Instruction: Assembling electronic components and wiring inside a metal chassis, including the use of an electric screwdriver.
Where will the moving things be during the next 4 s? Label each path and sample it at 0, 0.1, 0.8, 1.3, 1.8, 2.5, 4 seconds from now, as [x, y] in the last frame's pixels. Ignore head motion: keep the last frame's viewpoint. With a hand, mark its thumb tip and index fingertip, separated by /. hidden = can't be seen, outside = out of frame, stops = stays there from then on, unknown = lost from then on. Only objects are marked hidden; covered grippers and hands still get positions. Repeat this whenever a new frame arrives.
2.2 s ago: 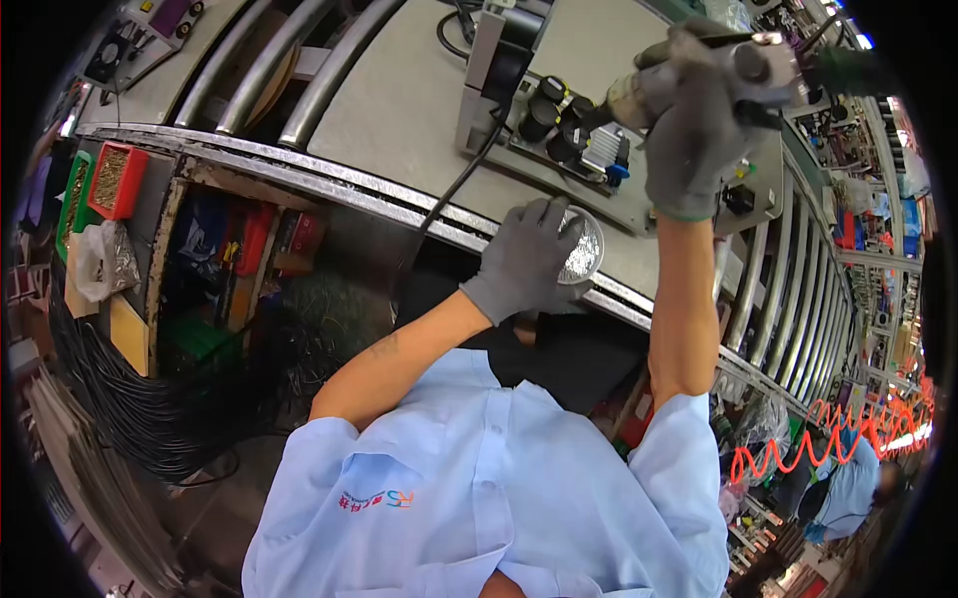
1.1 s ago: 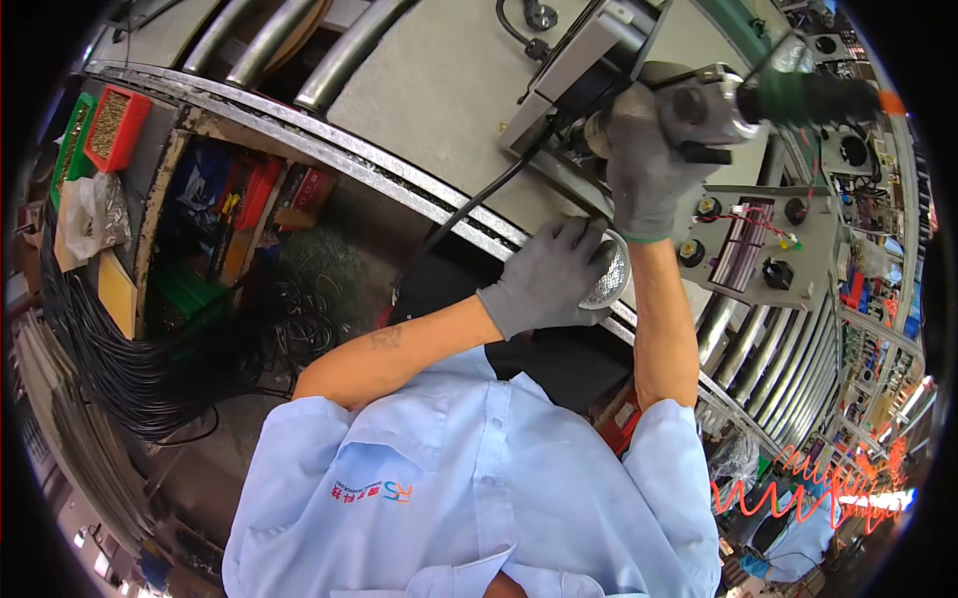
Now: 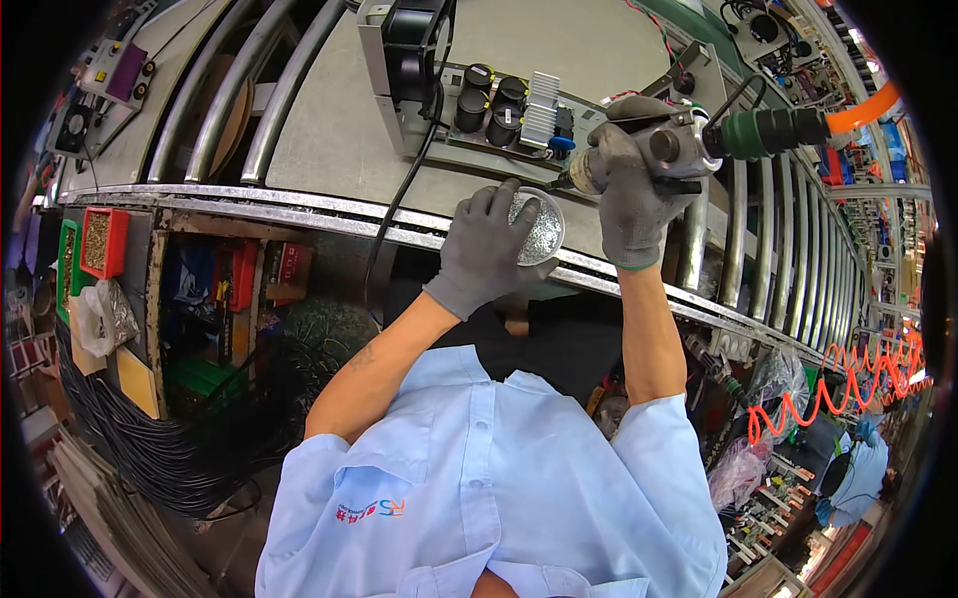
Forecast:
pneumatic screwdriver: [651, 154] [651, 152] [643, 44] [631, 55] [625, 52] [645, 60] [609, 175]
right hand: [603, 131]/[630, 115] [603, 127]/[632, 108] [618, 22]/[630, 14] [622, 21]/[629, 27] [606, 30]/[614, 26] [645, 37]/[652, 32] [555, 159]/[569, 141]

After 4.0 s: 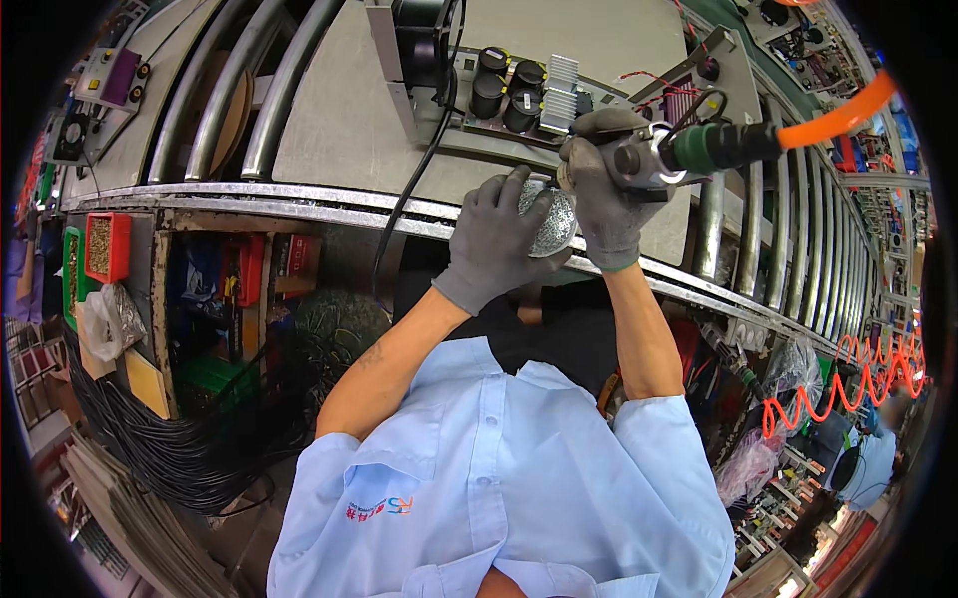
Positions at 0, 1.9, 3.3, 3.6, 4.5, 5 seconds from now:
pneumatic screwdriver: [626, 160] [638, 63] [751, 142] [750, 141] [769, 189] [762, 192]
left hand: [559, 252]/[547, 196] [556, 255]/[554, 202] [510, 247]/[479, 192] [353, 239]/[337, 218] [145, 269]/[148, 266] [445, 314]/[458, 312]
right hand: [569, 143]/[583, 124] [648, 2]/[656, 11] [816, 104]/[783, 69] [798, 104]/[774, 84] [819, 156]/[800, 129] [818, 167]/[799, 138]

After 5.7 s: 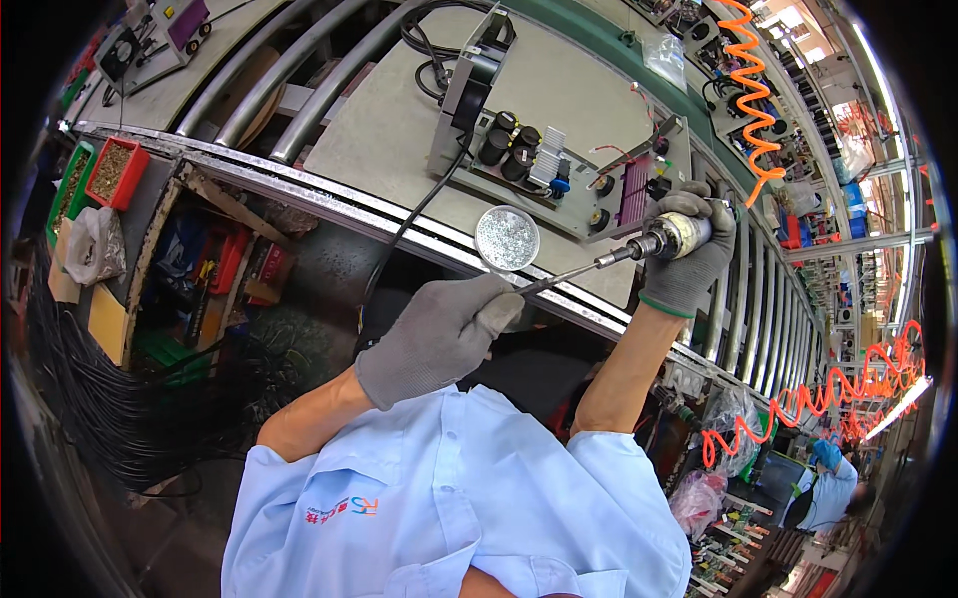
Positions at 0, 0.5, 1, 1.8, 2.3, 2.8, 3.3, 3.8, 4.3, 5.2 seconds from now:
pneumatic screwdriver: [678, 233] [655, 269] [633, 272] [630, 289] [625, 282] [625, 274] [606, 199] [587, 191] [585, 188] [530, 107]
thin metal rod tool: [548, 281] [531, 276] [520, 276] [248, 302] [210, 293] hidden hidden hidden hidden hidden
left hand: [513, 302]/[505, 314] [521, 288]/[528, 300] [520, 280]/[535, 264] [228, 244]/[236, 254] [190, 245]/[203, 244] [96, 247]/[94, 254] [142, 186]/[128, 190] [469, 257]/[467, 225] [518, 275]/[507, 228] [525, 278]/[508, 234]
right hand: [721, 211]/[708, 190] [702, 253]/[701, 230] [674, 256]/[673, 237] [663, 271]/[669, 245] [664, 265]/[665, 237] [658, 248]/[660, 220] [577, 176]/[593, 165] [563, 172]/[574, 159] [568, 173]/[578, 157] [508, 96]/[510, 88]

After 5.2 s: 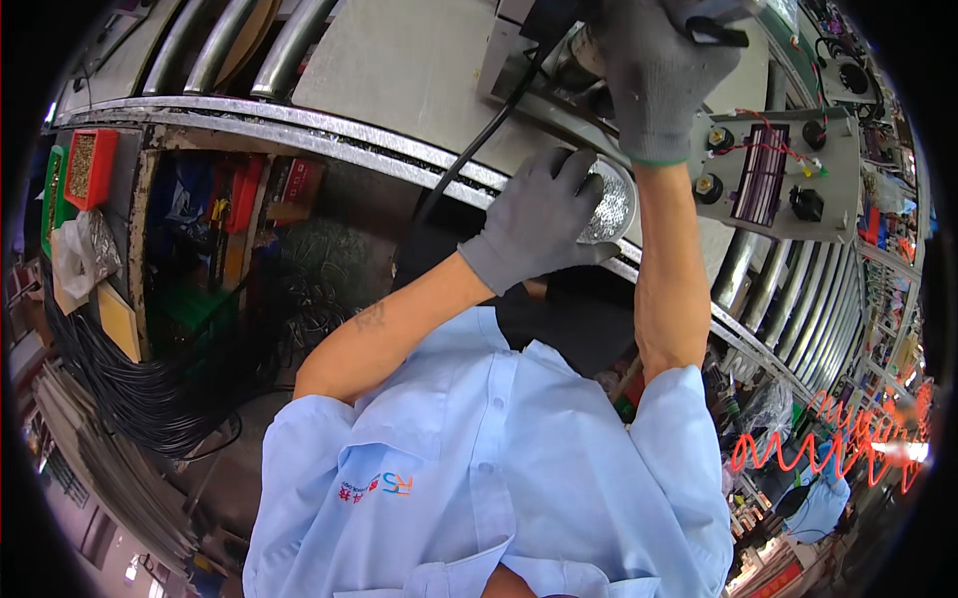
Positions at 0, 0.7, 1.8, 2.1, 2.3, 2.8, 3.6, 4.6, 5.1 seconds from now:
pneumatic screwdriver: [651, 27] [780, 197] [642, 11] [778, 128] [783, 209] [739, 198] [715, 156] [769, 71] [731, 98]
left hand: [605, 246]/[590, 185] [596, 237]/[590, 160] [601, 238]/[590, 162] stops
right hand: [615, 2]/outside [757, 143]/[777, 123] outside [744, 72]/[767, 57] [767, 158]/[783, 133] [717, 154]/[736, 144] [693, 128]/[711, 127] [765, 39]/[770, 43] [777, 42]/[787, 60]

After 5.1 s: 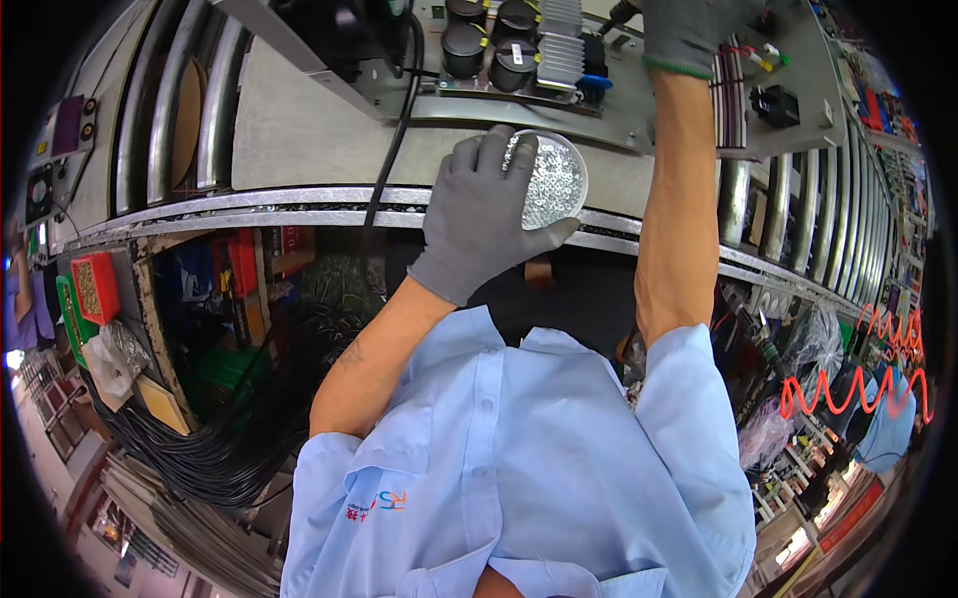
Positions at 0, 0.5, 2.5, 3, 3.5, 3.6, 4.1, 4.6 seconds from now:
pneumatic screwdriver: [635, 6] outside outside outside hidden hidden hidden hidden
round dish of screws: [540, 179] [545, 191] [525, 182] [524, 183] [545, 183] [503, 190] [539, 179] [544, 179]
left hand: [558, 219]/[524, 140] [558, 216]/[530, 143] [576, 222]/[538, 152] [574, 220]/[537, 150] [574, 226]/[539, 140] [563, 229]/[526, 142] [559, 239]/[526, 161] [564, 244]/[531, 164]

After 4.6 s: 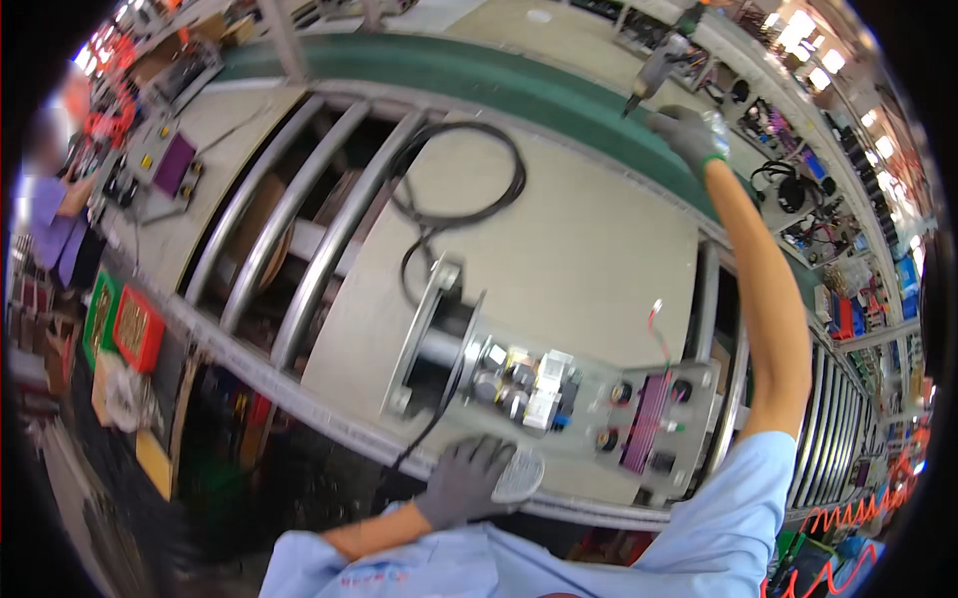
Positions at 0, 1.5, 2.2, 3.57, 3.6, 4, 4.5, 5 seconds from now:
round dish of screws: [513, 471] [171, 391] stops
metal chassis with fan and circuit board: [548, 389] [548, 389] [548, 389] [517, 327] [516, 325] [524, 337] [533, 333] [530, 328]
black power cable: [431, 425] [431, 425] [445, 437] [465, 446] [462, 440] [461, 427] [444, 428] [433, 458]
left hand: [520, 501]/[511, 448] [336, 440]/[338, 425] [484, 460]/[474, 455] [386, 277]/[398, 246] [386, 279]/[398, 247] [392, 297]/[403, 263] [400, 300]/[411, 280] [398, 285]/[401, 278]
right hand: [654, 114]/[660, 114] [482, 493]/[484, 487] [539, 501]/[552, 467] [518, 486]/[539, 458] [521, 482]/[544, 451] [532, 474]/[546, 446] [500, 489]/[503, 483] [479, 531]/[483, 527]

